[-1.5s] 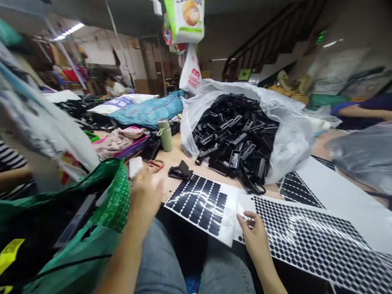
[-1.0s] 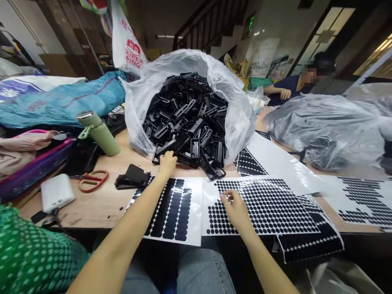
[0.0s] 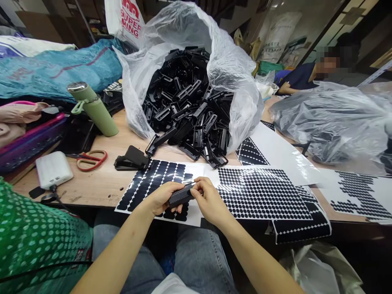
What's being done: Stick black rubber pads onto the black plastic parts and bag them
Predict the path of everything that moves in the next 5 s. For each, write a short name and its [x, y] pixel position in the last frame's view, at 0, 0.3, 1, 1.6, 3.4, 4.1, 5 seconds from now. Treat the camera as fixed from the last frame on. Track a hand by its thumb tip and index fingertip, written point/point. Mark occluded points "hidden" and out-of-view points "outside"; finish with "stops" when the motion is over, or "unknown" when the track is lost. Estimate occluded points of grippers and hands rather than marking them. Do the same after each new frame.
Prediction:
black plastic part: hidden hidden hidden hidden hidden [189, 182] [188, 195]
left hand: [186, 184]/[189, 196] [187, 187]/[189, 199] [181, 189]/[181, 198] [180, 191]/[180, 201] unknown
right hand: [194, 188]/[193, 194] [195, 182]/[196, 181] [192, 174]/[194, 173] [204, 192]/[205, 196] [220, 184]/[221, 186] [213, 191]/[213, 195] [201, 190]/[200, 195]

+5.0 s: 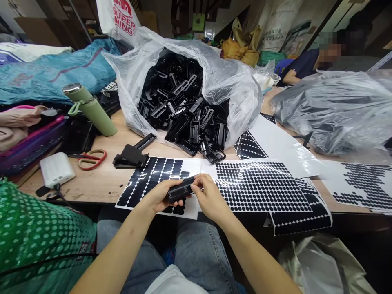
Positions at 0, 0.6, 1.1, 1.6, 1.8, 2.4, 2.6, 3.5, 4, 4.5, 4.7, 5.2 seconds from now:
black plastic part: [182, 189] [176, 192] [175, 193] [170, 199] [171, 201] [173, 204] [173, 204] [43, 210] hidden hidden hidden hidden
black plastic part: hidden hidden hidden hidden hidden hidden hidden hidden hidden [172, 133] [174, 155] [176, 187]
left hand: [183, 180]/[189, 187] [176, 184]/[181, 191] [174, 185]/[180, 192] [177, 186]/[181, 194] [178, 187]/[181, 195] [181, 189]/[184, 197] [181, 190]/[184, 198] [24, 233]/[39, 229] [133, 166]/[134, 160] [175, 147]/[177, 148] [172, 155]/[170, 158] [172, 179]/[176, 186]
right hand: [194, 184]/[193, 189] [187, 172]/[190, 171] [187, 172]/[189, 171] [178, 194]/[181, 199] [178, 196]/[181, 202] [181, 200]/[184, 205] [181, 200]/[184, 206] [160, 207]/[174, 194] [185, 205]/[190, 202] [212, 183]/[213, 185] [212, 177]/[212, 179] [206, 183]/[207, 188]

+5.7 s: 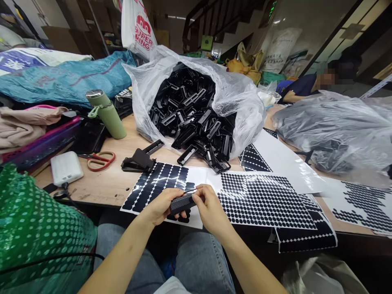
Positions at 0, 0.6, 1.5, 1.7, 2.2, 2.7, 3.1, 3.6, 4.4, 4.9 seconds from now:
black plastic part: [184, 202] [175, 203] [174, 204] [175, 206] [176, 209] [171, 214] outside [43, 287] hidden hidden
left hand: [187, 190]/[188, 199] [174, 193]/[174, 200] [172, 194]/[171, 201] [174, 195]/[174, 204] [176, 198]/[174, 207] [172, 203]/[169, 214] outside [19, 278]/[39, 285] [78, 189]/[80, 179] [163, 146]/[164, 143]
right hand: [196, 194]/[195, 199] [194, 183]/[196, 182] [193, 191]/[194, 194] [195, 199]/[199, 204] [197, 202]/[199, 207] [194, 205]/[197, 208] [174, 214]/[180, 206] [135, 235]/[144, 217] [148, 219]/[152, 218] [195, 189]/[197, 187]

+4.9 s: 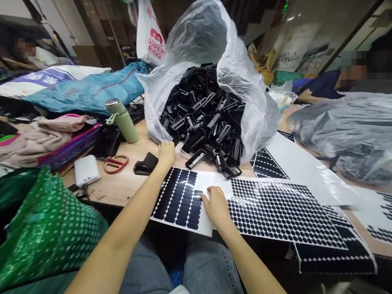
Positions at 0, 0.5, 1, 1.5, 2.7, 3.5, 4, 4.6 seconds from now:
black plastic part: [164, 149] [177, 195] [176, 195] [178, 208] [183, 210] [189, 211] [185, 216] hidden
oblong black rubber pad: hidden hidden [195, 186] [188, 204] hidden hidden hidden hidden
left hand: [173, 150]/[174, 148] [177, 192]/[181, 190] [171, 189]/[179, 195] [176, 200]/[180, 212] [183, 202]/[186, 214] [191, 202]/[196, 213] [190, 205]/[194, 217] [129, 186]/[128, 180]
right hand: [204, 195]/[206, 193] [201, 194]/[201, 194] [198, 183]/[199, 187] [193, 200]/[198, 204] [203, 200]/[205, 201] [210, 201]/[210, 206] [196, 209]/[197, 214] [195, 216]/[199, 213]

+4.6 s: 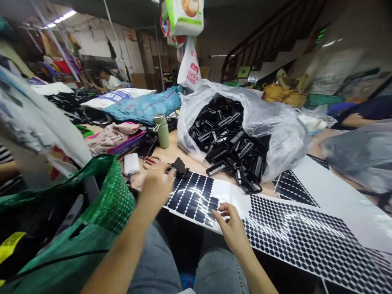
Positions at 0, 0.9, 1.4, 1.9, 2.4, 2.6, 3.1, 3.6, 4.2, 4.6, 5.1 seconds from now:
black plastic part: [217, 168] [197, 192] [197, 193] [196, 203] [195, 205] [193, 206] [179, 209] [185, 208] [207, 205] [206, 210] [204, 212]
oblong black rubber pad: hidden hidden [212, 193] [207, 201] [205, 203] [203, 205] hidden hidden hidden hidden hidden
left hand: [172, 173]/[171, 170] [194, 187]/[194, 191] [193, 187]/[194, 192] [192, 193]/[190, 201] [190, 195]/[187, 203] [188, 196]/[186, 204] [173, 201]/[171, 210] [179, 203]/[179, 211] [203, 196]/[204, 204] [207, 200]/[207, 207] [205, 202]/[204, 210]
right hand: [216, 211]/[219, 211] [218, 197]/[217, 196] [216, 192]/[216, 195] [211, 198]/[214, 203] [210, 200]/[212, 207] [208, 200]/[210, 206] [194, 201]/[199, 208] [234, 197]/[235, 197] [242, 215]/[242, 217] [219, 205]/[217, 210] [213, 207]/[216, 208]

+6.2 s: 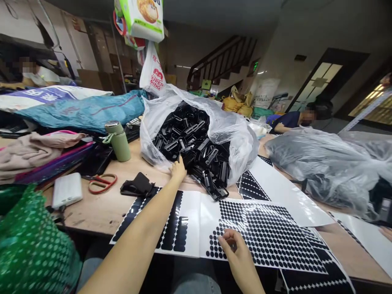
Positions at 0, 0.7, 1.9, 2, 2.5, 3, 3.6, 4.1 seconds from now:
black plastic part: [185, 157] [165, 171] [166, 234] [166, 236] [167, 243] [168, 242] [171, 246] [171, 246]
left hand: [188, 168]/[182, 155] [174, 178]/[171, 182] [169, 220]/[169, 231] [170, 223]/[172, 234] [173, 228]/[175, 239] [175, 230]/[175, 239] [177, 233]/[179, 244] [177, 235]/[180, 245]
right hand: [221, 236]/[222, 237] [188, 219]/[189, 218] [173, 231]/[175, 239] [173, 232]/[176, 240] [174, 234]/[177, 241] [176, 233]/[178, 240] [178, 238]/[182, 244] [178, 239]/[182, 244]

